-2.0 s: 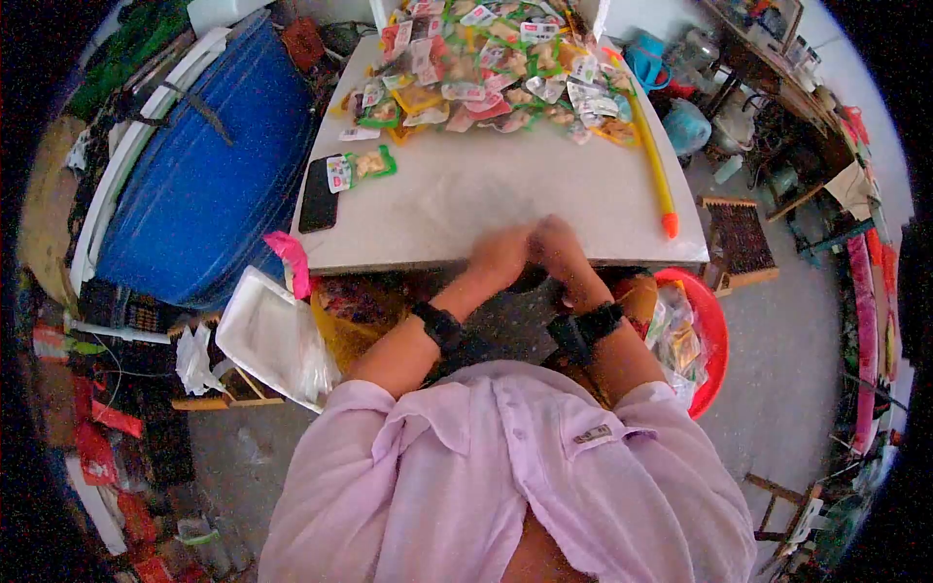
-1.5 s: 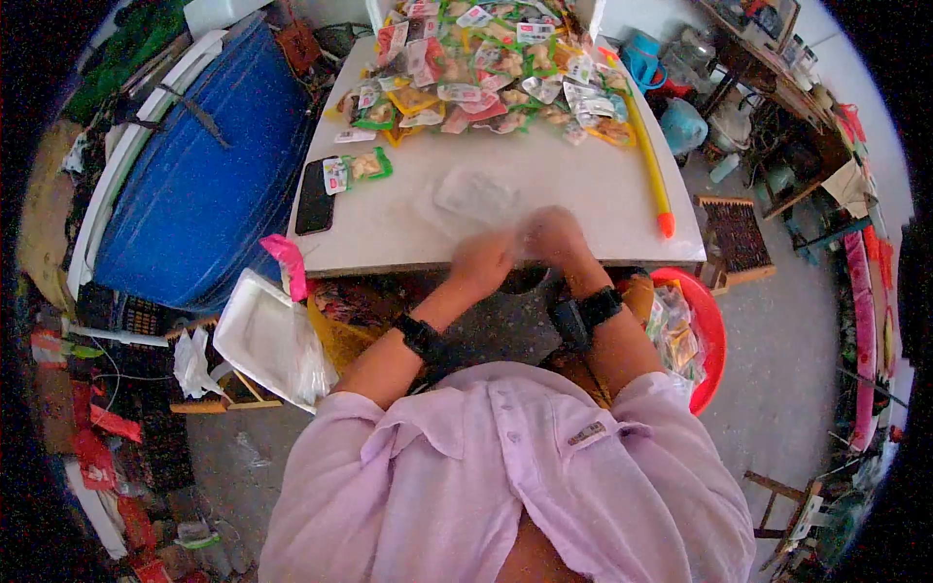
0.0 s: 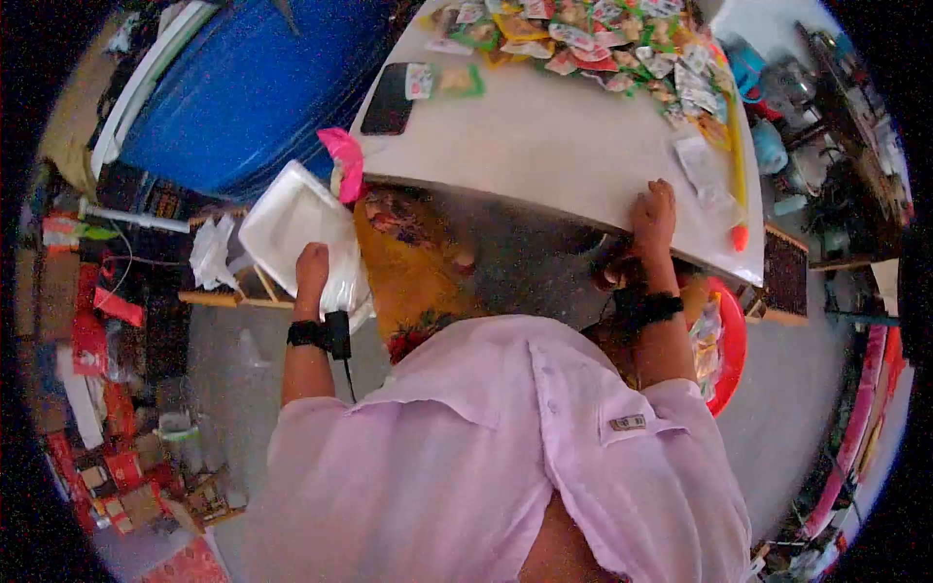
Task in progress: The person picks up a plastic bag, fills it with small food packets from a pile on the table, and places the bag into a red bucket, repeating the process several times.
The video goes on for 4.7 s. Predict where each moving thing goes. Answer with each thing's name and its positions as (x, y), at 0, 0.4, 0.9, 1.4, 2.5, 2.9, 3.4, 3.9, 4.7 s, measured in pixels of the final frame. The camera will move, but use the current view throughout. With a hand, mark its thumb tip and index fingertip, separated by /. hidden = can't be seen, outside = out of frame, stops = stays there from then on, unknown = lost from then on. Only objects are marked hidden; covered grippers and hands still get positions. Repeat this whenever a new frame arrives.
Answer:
clear plastic bag: hidden (278, 211) (530, 153) (558, 168) (577, 170) (575, 168) (567, 156) stops
green-edged food packet: (443, 82) (443, 82) (443, 82) (443, 82) (454, 66) (519, 66) (569, 26) stops
red food packet: hidden hidden hidden hidden hidden hidden hidden (508, 1) (562, 18)
yellow-edged food packet: (523, 32) (523, 32) (523, 32) (523, 32) (523, 32) (523, 32) (523, 32) (549, 51) (578, 74)
left hand: (322, 246)/(322, 248) (276, 218)/(277, 220) (525, 162)/(516, 158) (563, 179)/(555, 173) (490, 78)/(478, 60) (535, 87)/(525, 71) (493, 19)/(471, 4) (555, 51)/(535, 32) (468, 4)/outside
right hand: (640, 198)/(650, 184) (641, 197)/(650, 186) (578, 176)/(581, 167) (566, 176)/(566, 174) (601, 171)/(609, 168) (605, 168)/(609, 164) (607, 168)/(609, 161) (606, 169)/(610, 161) (602, 167)/(605, 167)

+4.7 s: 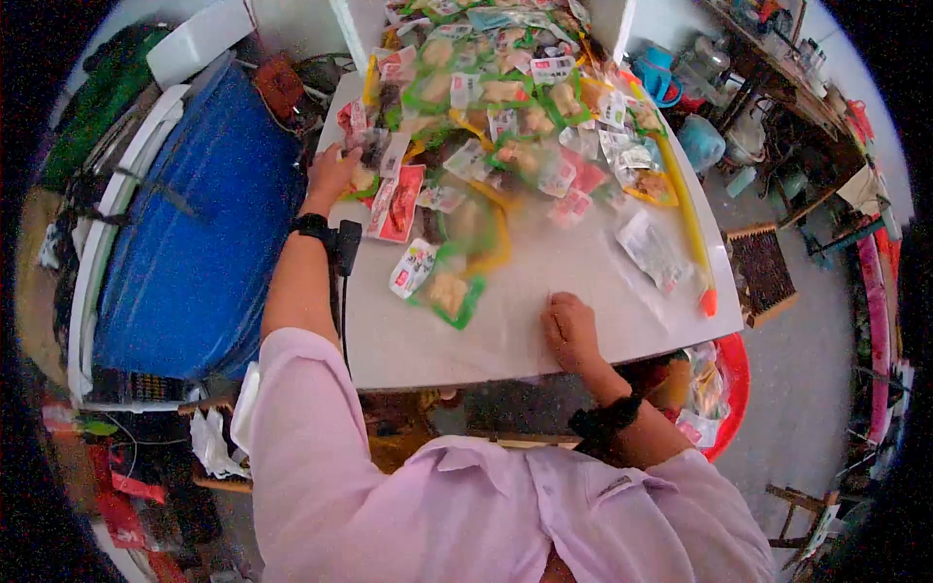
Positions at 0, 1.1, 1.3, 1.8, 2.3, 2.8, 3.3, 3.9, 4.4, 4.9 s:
clear plastic bag: (510, 321) (516, 322) (517, 325) (515, 326) (520, 331) (544, 373) (576, 383) (609, 428) (556, 441) (441, 417)
green-edged food packet: (437, 284) (437, 284) (437, 284) (437, 284) (437, 284) (437, 284) (504, 404) (561, 350) (551, 377) (551, 377)
left hand: (356, 153)/(337, 144) (433, 170)/(417, 156) (436, 168)/(423, 158) (396, 138)/(386, 123) (424, 168)/(408, 152) (438, 309)/(425, 286) (515, 383)/(515, 355) (548, 337)/(543, 329) (541, 420)/(530, 405) (396, 430)/(387, 415)
right hand: (548, 318)/(551, 313) (547, 321)/(552, 314) (547, 321)/(552, 315) (546, 321)/(550, 310) (550, 321)/(554, 316) (590, 332)/(581, 335) (610, 352)/(605, 344) (649, 386)/(638, 375) (559, 411)/(553, 410) (477, 426)/(470, 422)

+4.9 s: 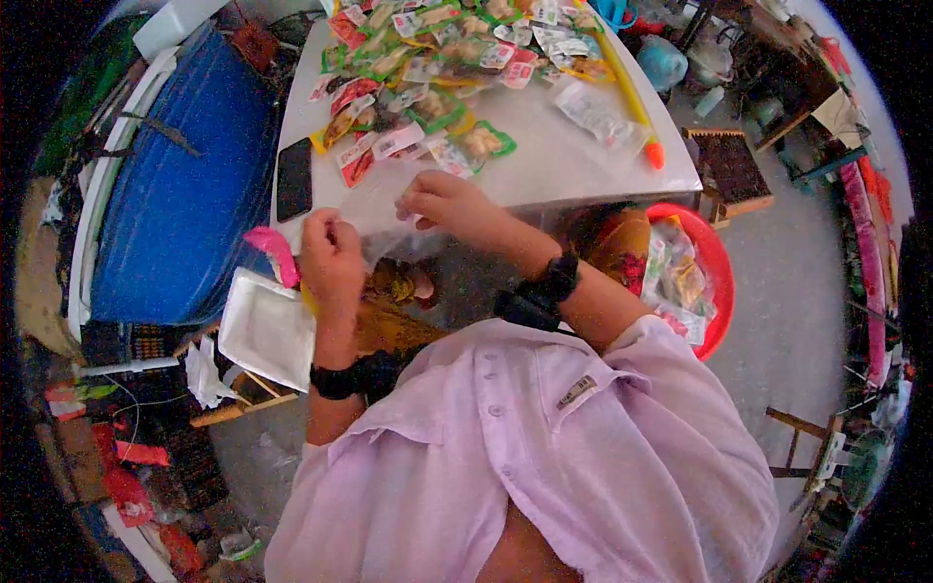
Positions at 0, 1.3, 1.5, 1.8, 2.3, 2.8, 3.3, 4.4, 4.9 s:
clear plastic bag: (379, 204) (461, 200) (477, 196) (489, 184) (485, 188) (473, 183) (475, 186) (473, 173) (473, 170)
green-edged food packet: (471, 149) (505, 171) (503, 175) (498, 168) (490, 179) (469, 174) (476, 176) (471, 164) (470, 165)
green-edged food packet: (427, 106) (427, 106) (427, 106) (427, 106) (427, 106) (427, 106) (427, 106) (448, 101) (442, 87)
left hand: (341, 220)/(334, 211) (460, 186)/(453, 179) (461, 185)/(456, 180) (482, 179)/(475, 175) (488, 194)/(486, 194) (479, 192)/(476, 189) (463, 210)/(461, 195) (457, 118)/(447, 105) (437, 94)/(430, 90)
right hand: (408, 204)/(406, 211) (528, 191)/(535, 172) (513, 198)/(524, 187) (504, 198)/(515, 186) (508, 196)/(513, 196) (497, 196)/(502, 197) (499, 198)/(506, 200) (500, 176)/(508, 177) (513, 168)/(514, 168)

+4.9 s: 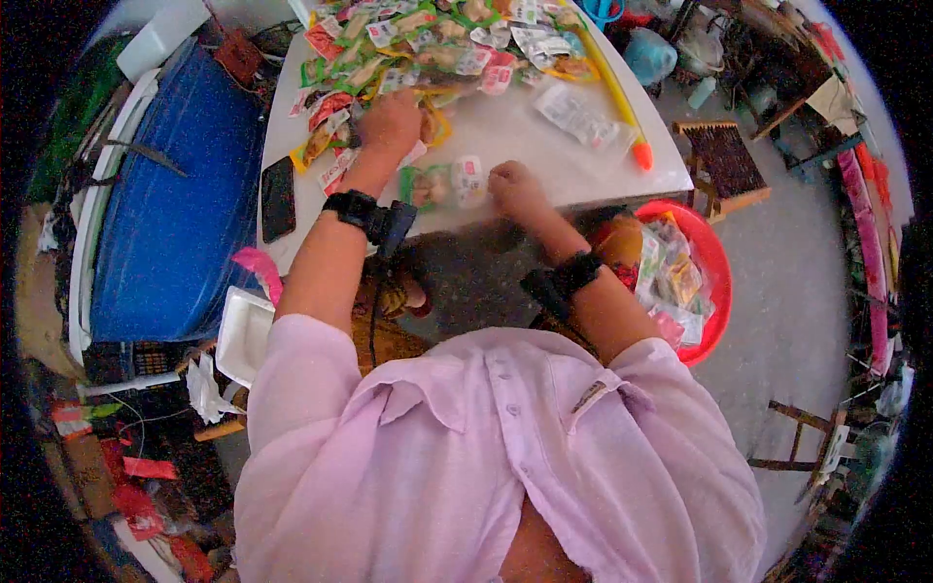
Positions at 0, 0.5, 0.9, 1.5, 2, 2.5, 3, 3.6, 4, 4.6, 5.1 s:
clear plastic bag: (445, 189) (446, 203) (446, 203) (441, 196) (443, 200) (440, 204) (435, 208) (428, 213) (414, 213) (411, 212) (421, 203)
green-edged food packet: (442, 184) (442, 199) (442, 199) (439, 189) (432, 193) (422, 196) (423, 196) (424, 198) stops
green-edged food packet: (415, 99) (465, 159) (506, 254) (534, 191) (497, 198) (466, 203) (447, 206) (434, 213) (407, 221) (403, 219) (412, 210)
left hand: (410, 107)/(403, 103) (424, 159)/(427, 153) (463, 222)/(467, 219) (460, 215)/(446, 197) (454, 213)/(448, 212) (454, 226)/(448, 218) (441, 239)/(436, 227) (436, 248)/(430, 239) (433, 255)/(429, 244) (429, 258)/(421, 244) (386, 232)/(378, 214)
right hand: (492, 180)/(493, 179) (513, 164)/(508, 158) (526, 221)/(496, 237) (550, 216)/(546, 196) (513, 206)/(511, 196) (486, 209)/(474, 208) (471, 243)/(454, 224) (467, 244)/(465, 226) (440, 216)/(442, 218) (460, 193)/(457, 174) (460, 165)/(460, 166)

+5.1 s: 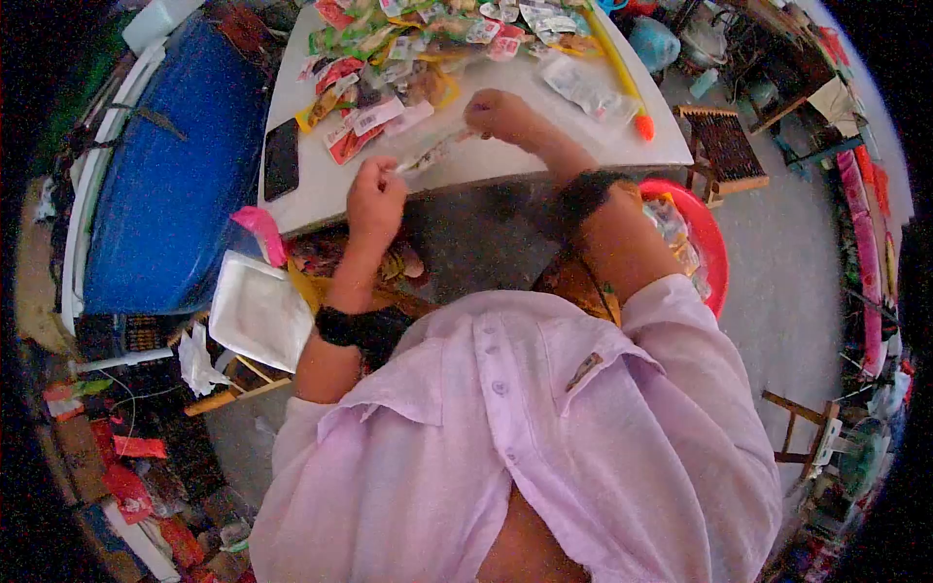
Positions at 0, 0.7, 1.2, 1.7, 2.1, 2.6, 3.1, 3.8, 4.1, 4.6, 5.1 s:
clear plastic bag: (430, 152) (465, 105) (528, 152) (564, 219) (698, 256) (673, 272) (689, 274) (672, 254) (672, 254) hidden hidden
green-edged food packet: (430, 149) (473, 118) (548, 175) (653, 225) (694, 250) hidden hidden hidden hidden hidden hidden
green-edged food packet: (421, 157) (463, 127) (539, 178) (646, 229) (687, 253) hidden hidden hidden hidden hidden hidden
left hand: (394, 178)/(387, 161) (404, 70)/(405, 52) (507, 116)/(507, 101) (540, 194)/(548, 178) (459, 199)/(462, 193) (424, 236)/(425, 230) (357, 232)/(354, 222) (397, 124)/(395, 121) (336, 182)/(335, 183) (278, 315)/(277, 316) (272, 316)/(273, 320)
right hand: (470, 119)/(469, 121) (528, 42)/(528, 48) (591, 141)/(594, 116) (620, 230)/(617, 223) (739, 257)/(737, 257) (719, 310)/(720, 307) (685, 260)/(682, 259) (606, 202)/(612, 196) (629, 214)/(632, 215) (607, 198)/(608, 187) (615, 196)/(616, 186)

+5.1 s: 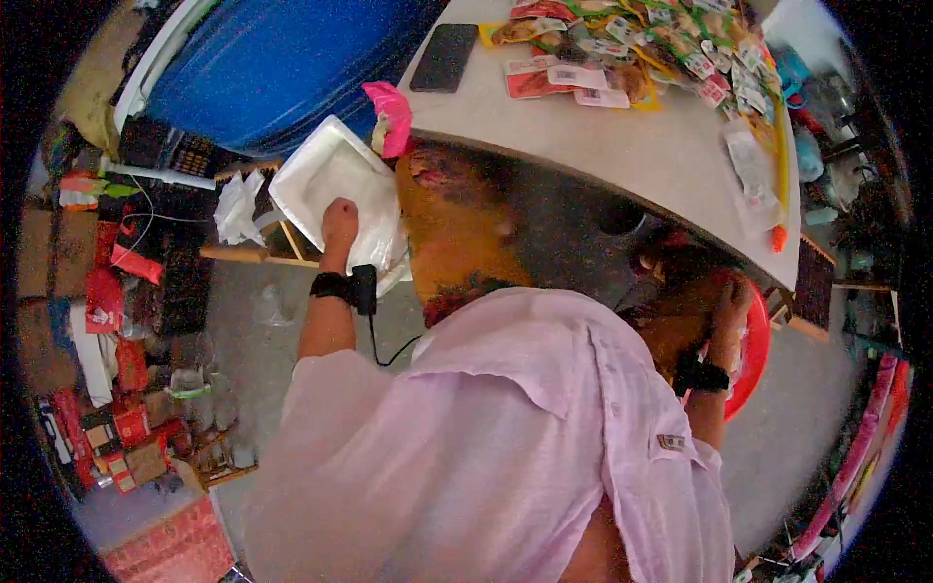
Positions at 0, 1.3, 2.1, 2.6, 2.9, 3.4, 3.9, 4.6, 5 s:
clear plastic bag: (364, 233) (586, 201) (592, 151) (516, 81) (505, 80) (626, 148) (641, 173) (614, 147) (599, 122)
pink packet with dark food: (599, 96) (599, 96) (599, 96) (592, 81) (613, 87) (685, 156) (658, 184) (608, 140) (579, 116)
left hand: (354, 204)/(351, 207) (601, 167)/(596, 170) (580, 144)/(582, 125) (534, 120)/(532, 100) (542, 116)/(539, 98) (614, 138)/(611, 122) (641, 160)/(637, 142) (647, 173)/(641, 157) (632, 162)/(629, 156)
right hand: (730, 282)/(735, 274) (593, 186)/(588, 192) (610, 166)/(615, 159) (593, 93)/(600, 80) (622, 94)/(635, 91) (737, 189)/(731, 186) (689, 204)/(687, 201) (650, 184)/(656, 179) (655, 158)/(660, 150)

